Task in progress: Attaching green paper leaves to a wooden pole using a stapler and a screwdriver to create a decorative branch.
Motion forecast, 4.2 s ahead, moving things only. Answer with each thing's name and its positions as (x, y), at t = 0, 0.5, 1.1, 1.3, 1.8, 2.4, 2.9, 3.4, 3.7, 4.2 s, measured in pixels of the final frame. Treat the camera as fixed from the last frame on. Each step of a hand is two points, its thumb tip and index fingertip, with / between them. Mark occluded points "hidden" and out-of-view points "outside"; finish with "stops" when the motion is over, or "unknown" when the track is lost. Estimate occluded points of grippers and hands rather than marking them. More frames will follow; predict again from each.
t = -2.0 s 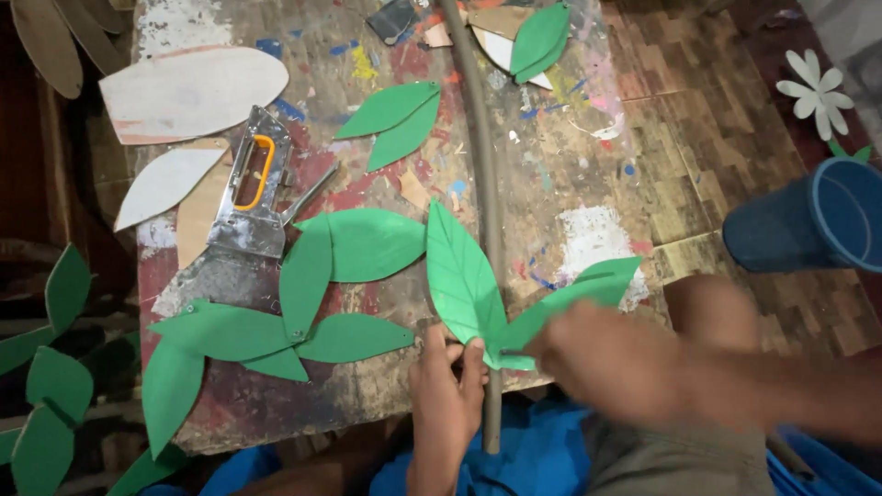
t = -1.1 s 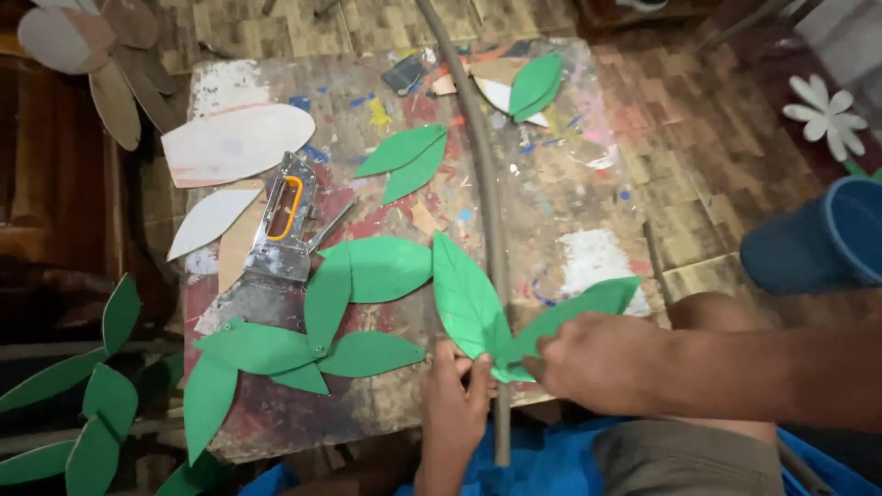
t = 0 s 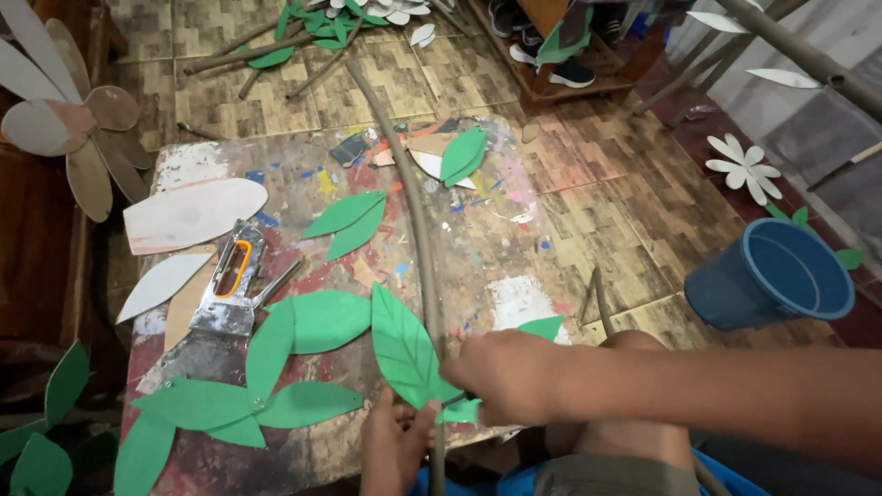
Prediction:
wooden pole with two green leaves: (426, 262) (422, 257) (424, 265) (426, 268) (430, 285) (425, 277) (420, 269) stops
left hand: (436, 401)/(416, 397) (432, 400)/(416, 382) (434, 402)/(417, 400) (434, 402)/(416, 391) (435, 406)/(421, 398) (433, 403)/(421, 391) (431, 397)/(415, 405) (434, 400)/(409, 416) (432, 408)/(415, 412) (431, 399)/(421, 404)
right hand: (481, 406)/(478, 393) (476, 389)/(499, 397) (469, 409)/(475, 410) (476, 384)/(490, 393) (492, 380)/(478, 379) (477, 394)/(470, 396) (490, 402)/(471, 406) (473, 375)/(470, 393) (477, 407)/(485, 405) (481, 407)/(479, 417)

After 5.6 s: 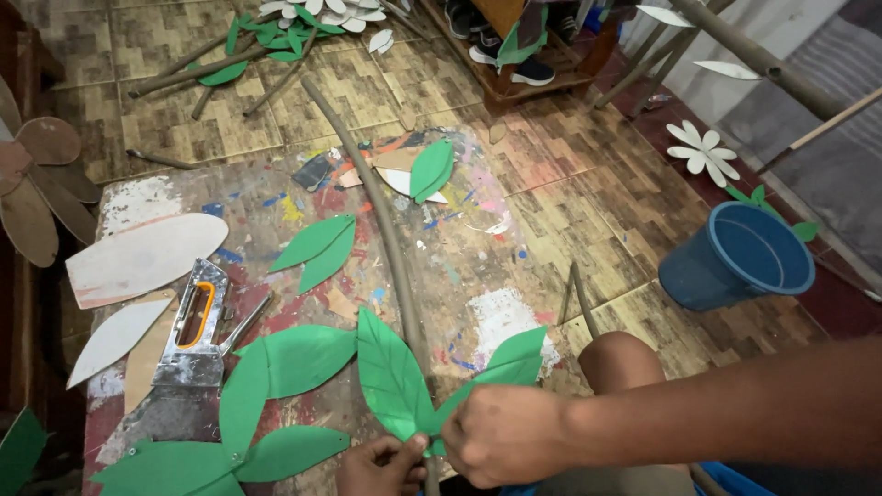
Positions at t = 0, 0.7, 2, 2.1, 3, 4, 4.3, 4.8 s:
wooden pole with two green leaves: (401, 282) (395, 273) (399, 292) (402, 290) (411, 287) (408, 288) (409, 293) (418, 301)
black-handled screwdriver: hidden (443, 433) (481, 426) (484, 424) (483, 427) (469, 422) (466, 427) (483, 423)
left hand: (427, 433)/(418, 468) (427, 435)/(416, 473) (430, 429)/(425, 463) (431, 428)/(424, 460) (428, 428)/(426, 453) (424, 425)/(416, 455) (421, 431)/(415, 451) (426, 433)/(425, 447)
right hand: (472, 449)/(479, 442) (469, 440)/(473, 439) (493, 410)/(489, 428) (501, 405)/(487, 422) (486, 418)/(509, 438) (479, 421)/(480, 395) (475, 414)/(484, 405) (504, 440)/(479, 392)

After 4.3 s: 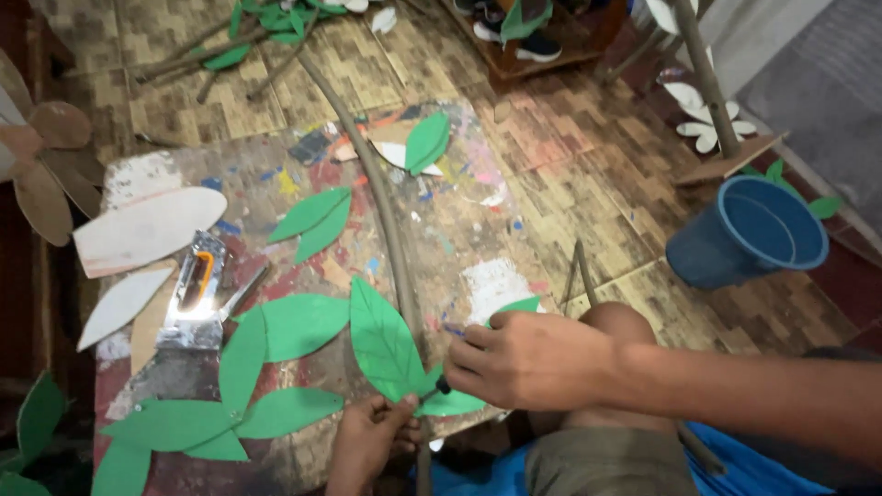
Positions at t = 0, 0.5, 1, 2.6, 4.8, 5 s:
black-handled screwdriver: (445, 383) (465, 382) (458, 379) (468, 298) stops
right hand: (454, 370)/(464, 362) (486, 399)/(462, 353) (483, 384)/(499, 368) (504, 308)/(495, 265) (519, 276)/(554, 220) unknown

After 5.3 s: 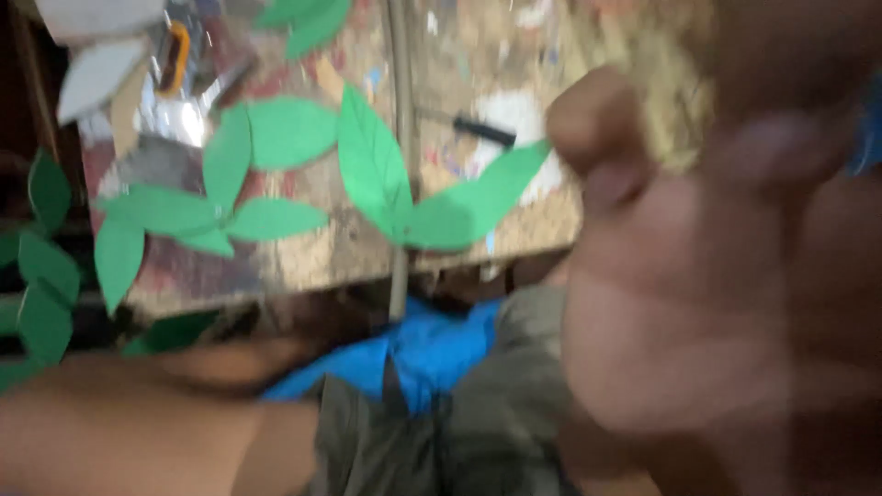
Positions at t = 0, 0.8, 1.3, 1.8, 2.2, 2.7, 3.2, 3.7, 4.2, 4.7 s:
wooden pole with two green leaves: (404, 85) (405, 85) (403, 79) (394, 64) (361, 38) (369, 26) (422, 22) (436, 38) (438, 39) (443, 11)
black-handled screwdriver: (471, 127) (471, 127) (471, 127) (466, 131) (548, 176) (524, 304) (524, 312) (523, 313) (506, 302) (510, 284)

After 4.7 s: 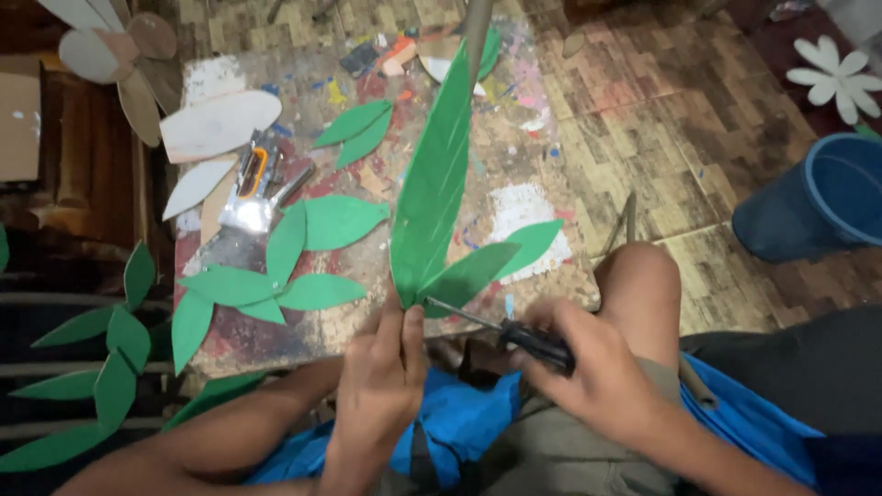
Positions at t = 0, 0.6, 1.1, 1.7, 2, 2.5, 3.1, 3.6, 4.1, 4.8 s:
wooden pole with two green leaves: (455, 121) (439, 142) (402, 146) (393, 142) (422, 139) (348, 118) (399, 123) (410, 125) (429, 127) (502, 111)
black-handled screwdriver: (515, 333) (477, 350) (461, 343) (454, 318) (486, 323) (446, 301) (476, 302) (475, 332) (491, 332) (497, 321)
left hand: (418, 320)/(407, 288) (395, 333)/(380, 298) (392, 339)/(376, 318) (381, 326)/(363, 294) (405, 329)/(377, 296) (353, 301)/(351, 304) (385, 313)/(365, 266) (382, 318)/(365, 267) (393, 318)/(364, 265) (419, 327)/(386, 280)
right hand: (523, 357)/(523, 332) (481, 346)/(482, 355) (468, 338)/(471, 350) (487, 344)/(483, 311) (506, 309)/(515, 351) (489, 325)/(485, 287) (520, 324)/(519, 292) (506, 332)/(498, 351) (518, 319)/(519, 359) (511, 338)/(508, 311)

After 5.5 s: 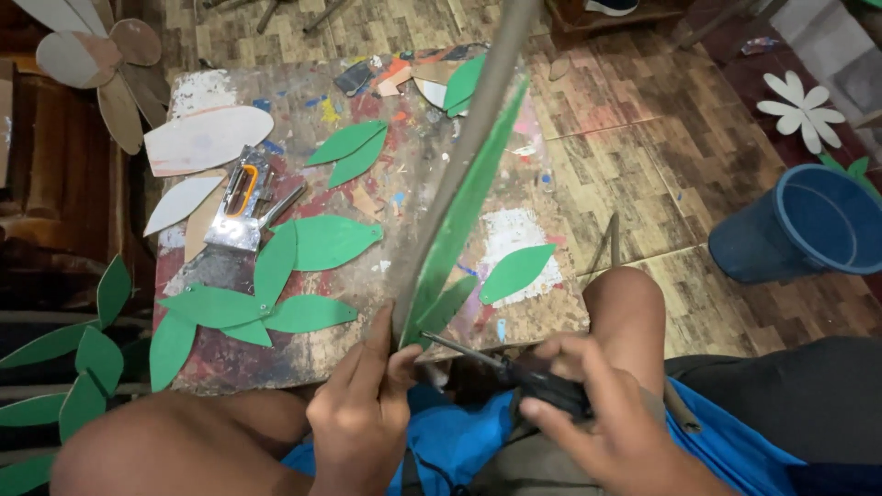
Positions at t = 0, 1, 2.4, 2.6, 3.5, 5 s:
wooden pole with two green leaves: (467, 145) (490, 147) (525, 134) (503, 137) (500, 135) (445, 124)
black-handled screwdriver: (521, 376) (499, 366) (529, 365) (519, 353) (493, 364) (471, 300)
left hand: (410, 355)/(387, 310) (391, 363)/(395, 309) (439, 342)/(423, 304) (438, 344)/(417, 309) (421, 339)/(409, 304) (395, 296)/(382, 254)
right hand: (535, 400)/(532, 365) (501, 358)/(500, 395) (522, 352)/(504, 366) (513, 375)/(521, 341) (489, 350)/(489, 378) (463, 309)/(472, 296)

